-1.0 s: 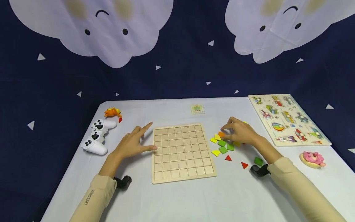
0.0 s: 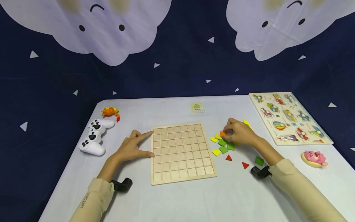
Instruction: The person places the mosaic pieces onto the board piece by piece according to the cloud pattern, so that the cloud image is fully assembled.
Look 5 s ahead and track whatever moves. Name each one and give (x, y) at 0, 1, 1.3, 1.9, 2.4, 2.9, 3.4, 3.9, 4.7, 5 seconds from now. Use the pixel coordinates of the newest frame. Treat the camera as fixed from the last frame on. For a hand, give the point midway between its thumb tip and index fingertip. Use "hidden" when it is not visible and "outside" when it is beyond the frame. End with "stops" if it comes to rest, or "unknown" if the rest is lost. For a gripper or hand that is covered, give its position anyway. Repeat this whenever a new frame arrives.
orange square tile: (223, 134) (208, 133) (199, 134) (185, 135) (179, 135) stops
right hand: (224, 136) (210, 135) (200, 136) (186, 137) (180, 137) (179, 137) (202, 131) (218, 136) (221, 134) (222, 135)

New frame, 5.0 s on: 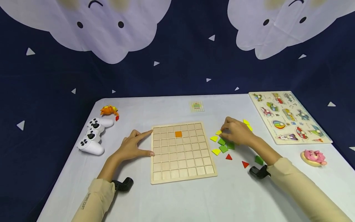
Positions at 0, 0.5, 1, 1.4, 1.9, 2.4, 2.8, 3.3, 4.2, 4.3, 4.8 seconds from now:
yellow quarter-circle tile: (219, 132) (214, 130) (200, 130) (188, 131) (178, 133) (174, 134) stops
right hand: (222, 134) (217, 132) (203, 132) (191, 133) (181, 135) (177, 135) (174, 136) (172, 136) (187, 133) (194, 134) (213, 139)

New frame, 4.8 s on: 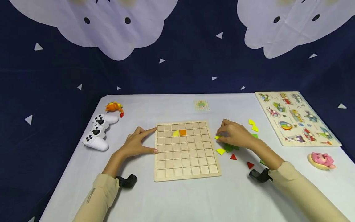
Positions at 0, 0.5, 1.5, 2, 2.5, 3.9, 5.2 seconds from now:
yellow quarter-circle tile: (217, 138) (218, 137) (225, 134) (224, 134) (224, 135) (190, 136) (172, 141)
right hand: (218, 139) (220, 140) (225, 137) (226, 136) (227, 137) (192, 137) (175, 142)

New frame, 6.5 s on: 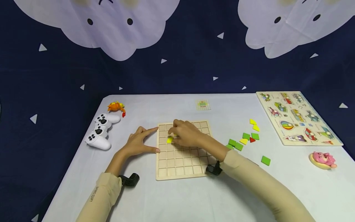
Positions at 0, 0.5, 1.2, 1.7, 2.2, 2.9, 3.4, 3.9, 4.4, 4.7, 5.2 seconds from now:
right hand: (171, 139) (196, 137) (219, 148) (223, 152) stops

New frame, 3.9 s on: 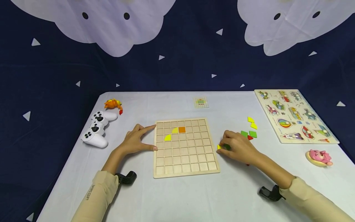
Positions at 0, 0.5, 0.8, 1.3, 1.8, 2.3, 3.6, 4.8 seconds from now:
yellow quarter-circle tile: (219, 147) (219, 148) (221, 146) (219, 146) (215, 142) (196, 142) (167, 145) (168, 143)
right hand: (220, 150) (220, 150) (223, 148) (221, 149) (218, 144) (199, 145) (170, 147) (170, 147)

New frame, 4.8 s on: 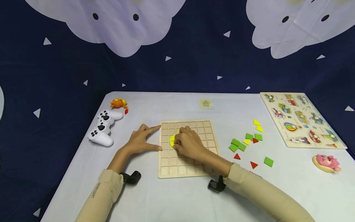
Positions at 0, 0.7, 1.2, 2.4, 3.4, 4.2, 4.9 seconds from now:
yellow quarter-circle tile: (256, 122) (256, 122) (256, 122) (256, 121) (255, 121) (250, 121) (226, 122)
right hand: (175, 147) (177, 144) (195, 138) (254, 121) (257, 124) (251, 124) (227, 123)

